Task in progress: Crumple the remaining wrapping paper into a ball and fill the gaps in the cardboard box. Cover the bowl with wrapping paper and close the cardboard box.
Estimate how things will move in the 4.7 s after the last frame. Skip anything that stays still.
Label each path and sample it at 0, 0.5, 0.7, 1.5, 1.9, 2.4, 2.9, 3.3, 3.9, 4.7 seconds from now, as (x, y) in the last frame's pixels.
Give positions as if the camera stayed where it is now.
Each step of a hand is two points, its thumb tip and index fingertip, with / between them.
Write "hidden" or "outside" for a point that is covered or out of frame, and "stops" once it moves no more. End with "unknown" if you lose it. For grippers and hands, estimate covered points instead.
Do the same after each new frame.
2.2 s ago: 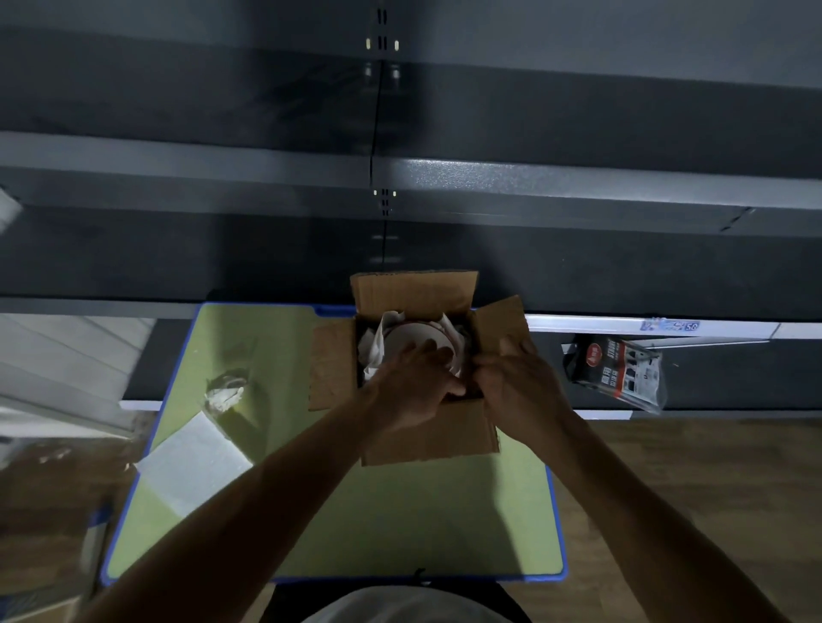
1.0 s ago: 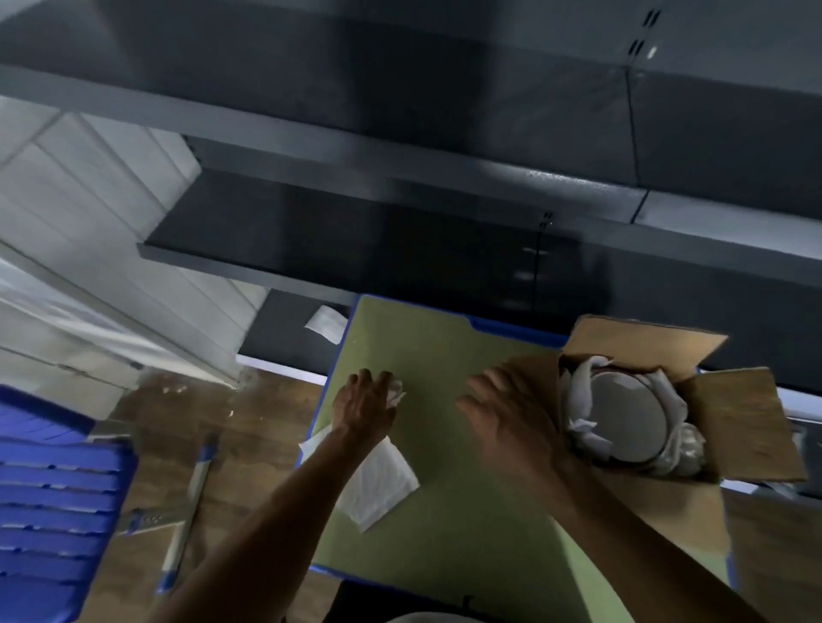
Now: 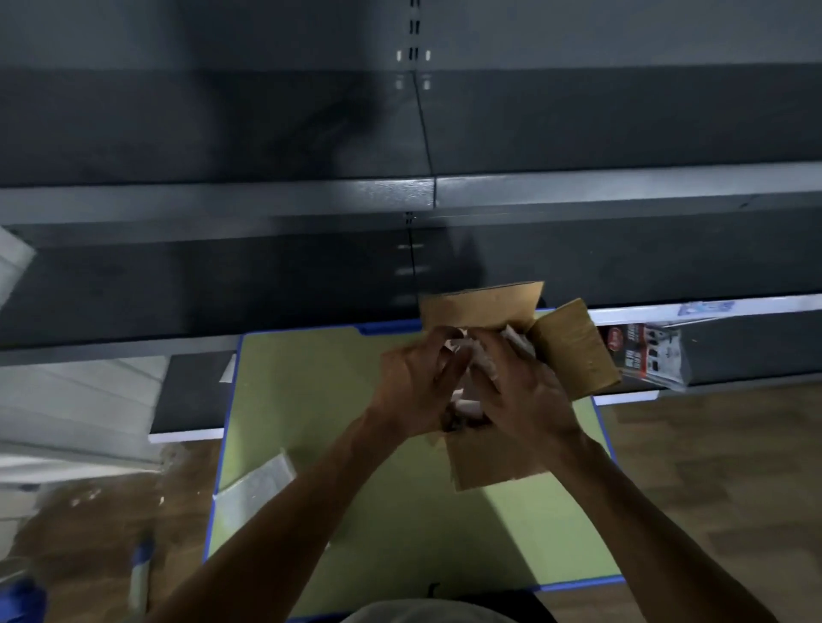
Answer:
crumpled white paper ball: (462, 349) (548, 324) (531, 331) (527, 346) (527, 329) hidden hidden hidden hidden (525, 340)
flat white wrapping paper sheet: (254, 496) (254, 496) (254, 496) (254, 496) (254, 496) (254, 496) (254, 496) (254, 496) (254, 496) (266, 534)
left hand: (467, 348)/(461, 336) (513, 343)/(531, 321) (508, 340)/(521, 334) (519, 343)/(516, 333) (531, 338)/(511, 340) (526, 332)/(520, 330) (537, 338)/(519, 340) (543, 336)/(524, 348) (494, 358)/(497, 344) (270, 516)/(251, 490)
right hand: (473, 363)/(472, 325) (549, 340)/(550, 312) (535, 348)/(534, 322) (530, 356)/(524, 313) (538, 355)/(530, 344) (546, 381)/(533, 339) (550, 385)/(543, 367) (550, 395)/(541, 376) (548, 395)/(527, 359) (315, 489)/(292, 459)

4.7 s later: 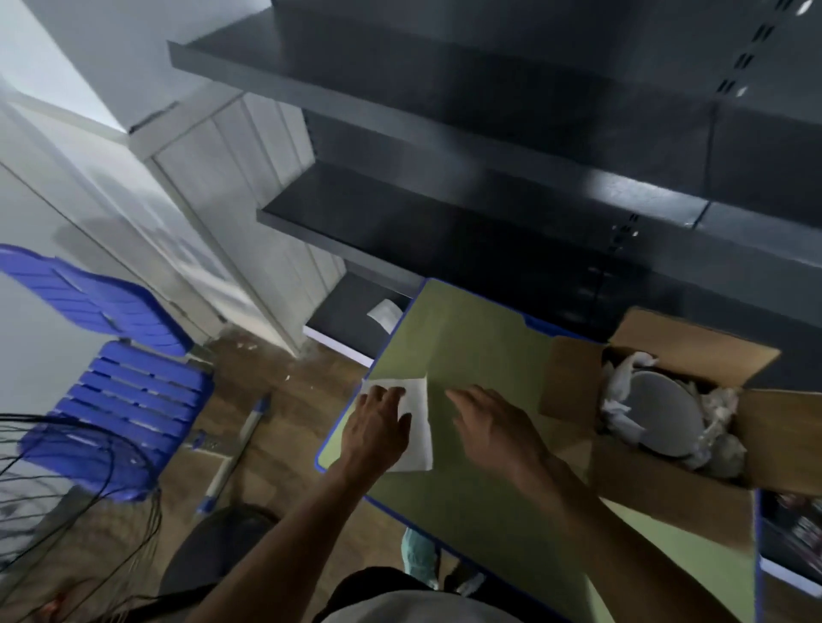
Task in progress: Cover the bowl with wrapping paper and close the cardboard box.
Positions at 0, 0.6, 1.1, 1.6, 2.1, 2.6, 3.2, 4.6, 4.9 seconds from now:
flat white wrapping paper sheet: (401, 424) (413, 432) (455, 417) (558, 381) (645, 411) (625, 416) (612, 409) (611, 405) (608, 404)
left hand: (408, 414)/(400, 388) (415, 455)/(403, 404) (438, 377)/(435, 356) (560, 328)/(553, 321) (617, 366)/(641, 371) (635, 389)/(653, 379) (645, 416)/(651, 401) (662, 446)/(644, 372) (632, 438)/(650, 364)
right hand: (459, 411)/(448, 380) (432, 431)/(436, 410) (497, 403)/(479, 394) (613, 385)/(606, 367) (772, 429)/(751, 388) (742, 438)/(753, 411) (725, 433)/(723, 401) (698, 464)/(702, 411) (685, 446)/(709, 406)

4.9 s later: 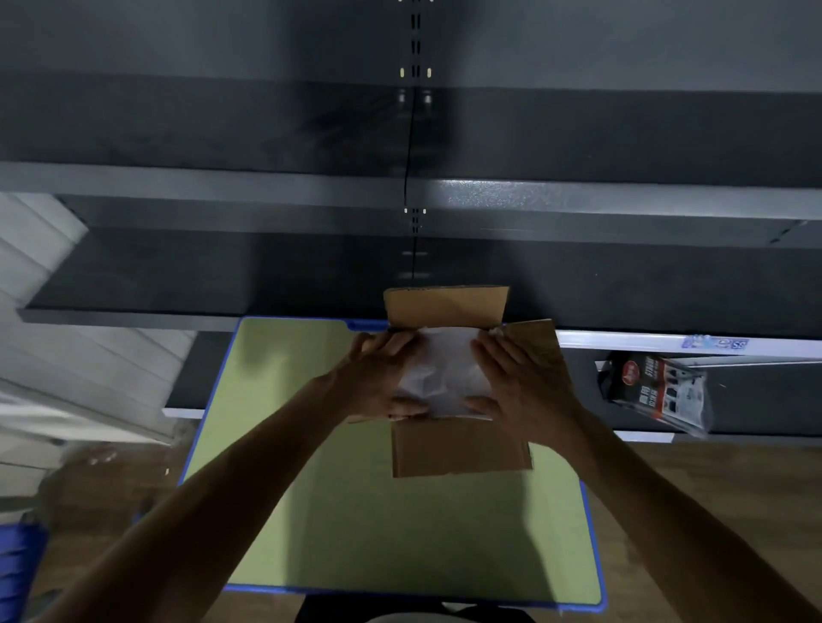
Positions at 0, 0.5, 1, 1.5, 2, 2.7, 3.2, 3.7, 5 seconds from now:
flat white wrapping paper sheet: (446, 371) (446, 371) (447, 369) (447, 371) (456, 372) (442, 373) (433, 371) (452, 368) (455, 387)
left hand: (427, 408)/(426, 335) (418, 407)/(423, 335) (411, 399)/(418, 338) (410, 391)/(408, 339) (412, 374)/(410, 337) (426, 392)/(409, 337) (392, 374)/(394, 327) (448, 394)/(439, 352) (431, 377)/(439, 341)
right hand: (466, 397)/(484, 351) (508, 415)/(487, 348) (504, 407)/(484, 347) (504, 406)/(493, 350) (525, 370)/(501, 347) (469, 398)/(460, 364) (463, 396)/(425, 356) (480, 397)/(464, 375) (479, 381)/(464, 341)

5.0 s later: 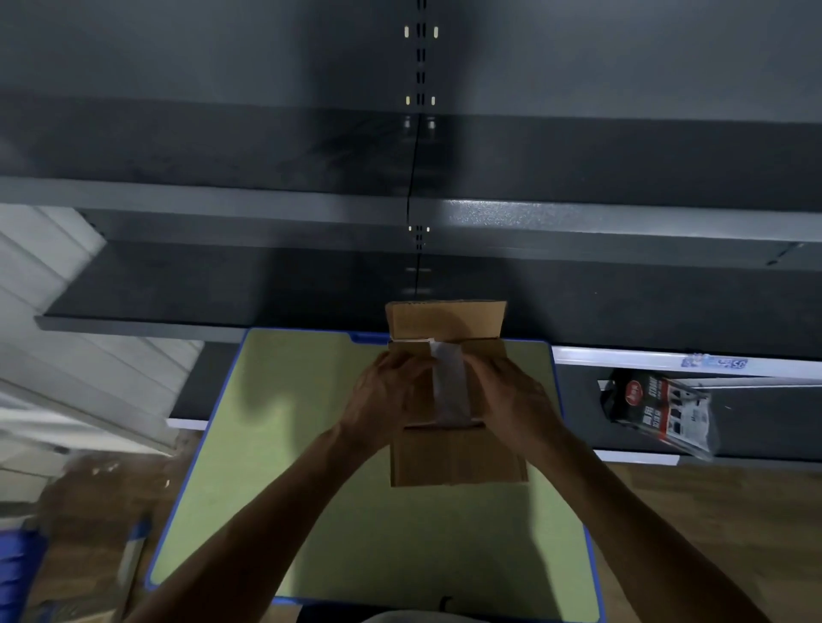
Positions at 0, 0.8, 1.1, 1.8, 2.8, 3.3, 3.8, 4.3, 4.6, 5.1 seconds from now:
small brown cardboard box: (452, 394) (454, 407) (452, 410) (448, 403) (451, 393) (448, 390) (432, 385) (425, 381) (429, 380) (433, 379)
left hand: (430, 387)/(438, 353) (418, 382)/(424, 359) (385, 412)/(413, 369) (414, 403)/(411, 358) (436, 437)/(437, 346) (440, 434)/(446, 339) (421, 425)/(432, 334) (419, 406)/(415, 333) (408, 357)/(393, 319) (400, 352)/(392, 328)
right hand: (476, 392)/(463, 353) (497, 381)/(485, 350) (498, 402)/(485, 366) (475, 410)/(469, 352) (462, 435)/(472, 350) (452, 432)/(455, 339) (431, 426)/(439, 339) (429, 423)/(442, 338) (449, 364)/(478, 322) (464, 358)/(469, 334)

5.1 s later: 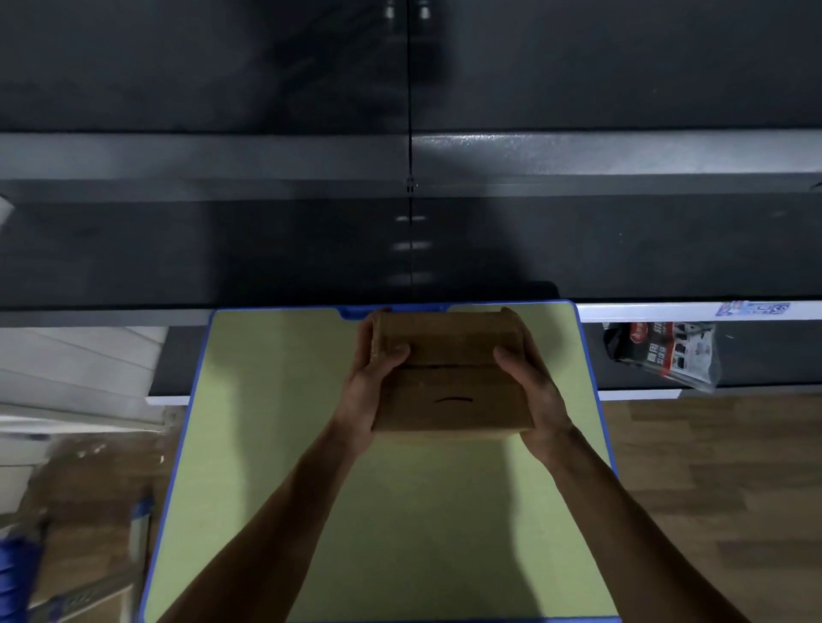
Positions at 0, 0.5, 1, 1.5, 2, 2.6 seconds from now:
small brown cardboard box: (451, 374) (477, 351) (486, 369) (475, 395) (482, 403) (482, 403)
left hand: (410, 350)/(395, 315) (422, 321)/(407, 275) (437, 337)/(418, 298) (439, 368)/(404, 319) (467, 393)/(455, 337) (479, 414)/(455, 352)
right hand: (492, 351)/(494, 316) (537, 328)/(536, 281) (535, 344)/(536, 302) (524, 376)/(530, 332) (514, 389)/(527, 330) (509, 388)/(512, 340)

